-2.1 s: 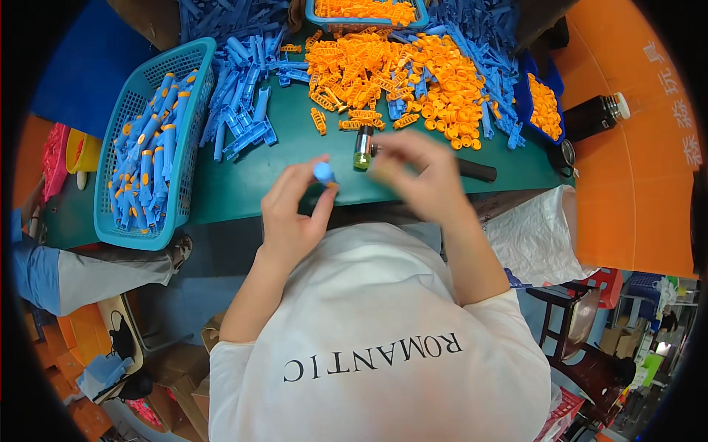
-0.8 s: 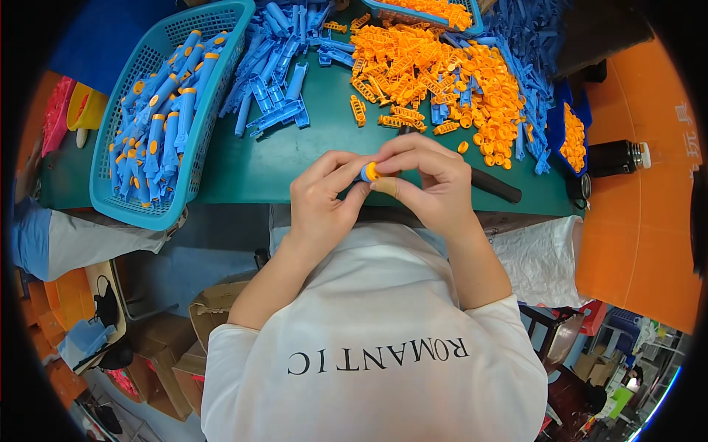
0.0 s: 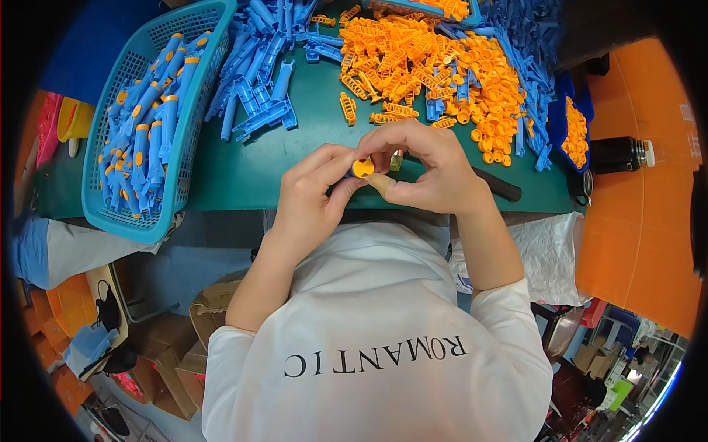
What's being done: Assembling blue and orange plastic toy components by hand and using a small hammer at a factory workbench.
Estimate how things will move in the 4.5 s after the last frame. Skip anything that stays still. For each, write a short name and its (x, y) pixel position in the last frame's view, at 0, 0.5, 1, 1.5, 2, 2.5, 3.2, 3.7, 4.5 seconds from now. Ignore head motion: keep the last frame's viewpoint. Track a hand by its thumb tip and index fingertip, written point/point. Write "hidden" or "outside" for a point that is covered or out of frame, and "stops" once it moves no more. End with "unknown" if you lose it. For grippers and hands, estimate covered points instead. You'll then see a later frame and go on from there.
small hammer with black handle: (458, 171) (458, 171) (458, 171) (451, 165) (449, 169) (440, 185) (444, 163) stops
blue handle half-shell: (263, 118) (263, 118) (263, 118) (263, 118) (263, 118) (263, 118) (328, 158) (324, 168) (307, 179)
orange ribbed insert: (347, 107) (347, 107) (347, 107) (347, 107) (347, 107) (347, 107) (348, 103) (337, 121) (316, 172)
left hand: (360, 180)/(367, 155) (359, 183)/(363, 157) (353, 187)/(359, 161) (364, 179)/(361, 161) (362, 174)/(359, 156) (156, 100)/(136, 78) (328, 173)/(342, 148) (319, 181)/(313, 148) (314, 184)/(317, 166)
right hand: (373, 178)/(363, 154) (367, 184)/(359, 158) (358, 183)/(360, 160) (442, 168)/(443, 150) (431, 183)/(425, 164) (412, 184)/(409, 168) (346, 117)/(355, 104) (357, 126)/(338, 110) (340, 181)/(333, 172)

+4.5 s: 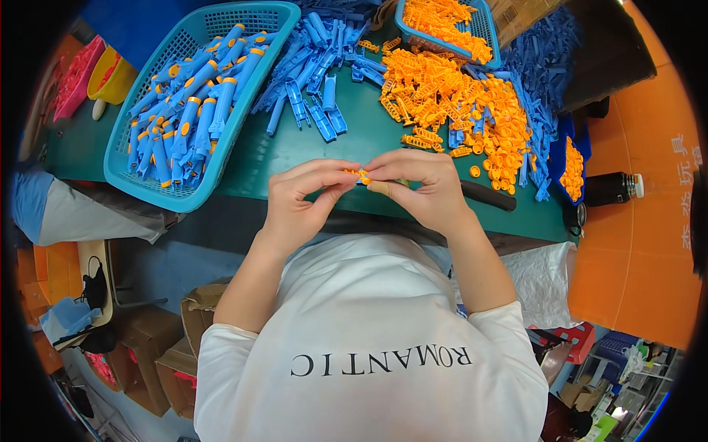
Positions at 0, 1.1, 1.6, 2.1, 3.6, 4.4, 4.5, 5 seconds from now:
blue handle half-shell: (345, 180) (343, 185) (351, 182) (367, 164) (363, 166) (351, 175) stops
blue handle half-shell: (455, 137) (455, 137) (455, 137) (452, 136) (370, 148) (353, 168) stops
left hand: (348, 187)/(354, 171) (345, 190)/(351, 175) (342, 186)/(349, 177) (349, 170)/(357, 155) (356, 166)/(347, 136) (345, 181)/(345, 146) (346, 181)/(352, 156) (343, 176)/(348, 162)
right hand: (373, 187)/(369, 178) (365, 189)/(363, 184) (361, 208)/(357, 180) (449, 162)/(450, 150) (397, 162)/(398, 147) (380, 178)/(374, 166) (378, 179)/(374, 169) (381, 171)/(376, 160)

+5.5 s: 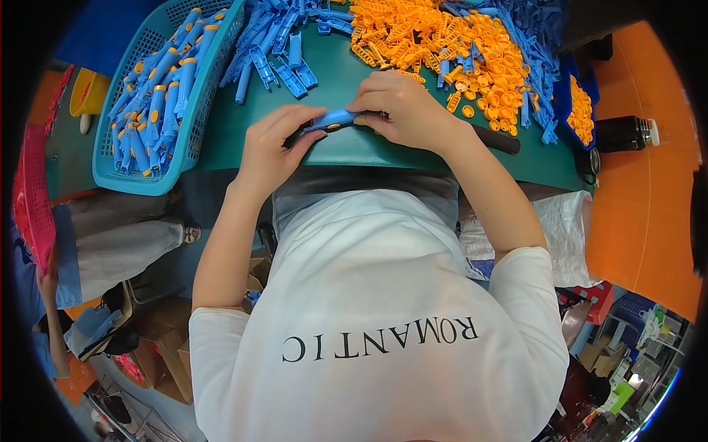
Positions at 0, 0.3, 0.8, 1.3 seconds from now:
small hammer with black handle: (458, 129) (458, 129) (451, 121) (420, 127)
right hand: (363, 120)/(354, 111) (363, 120)/(353, 111) (440, 123)/(439, 111) (418, 131)/(411, 116)

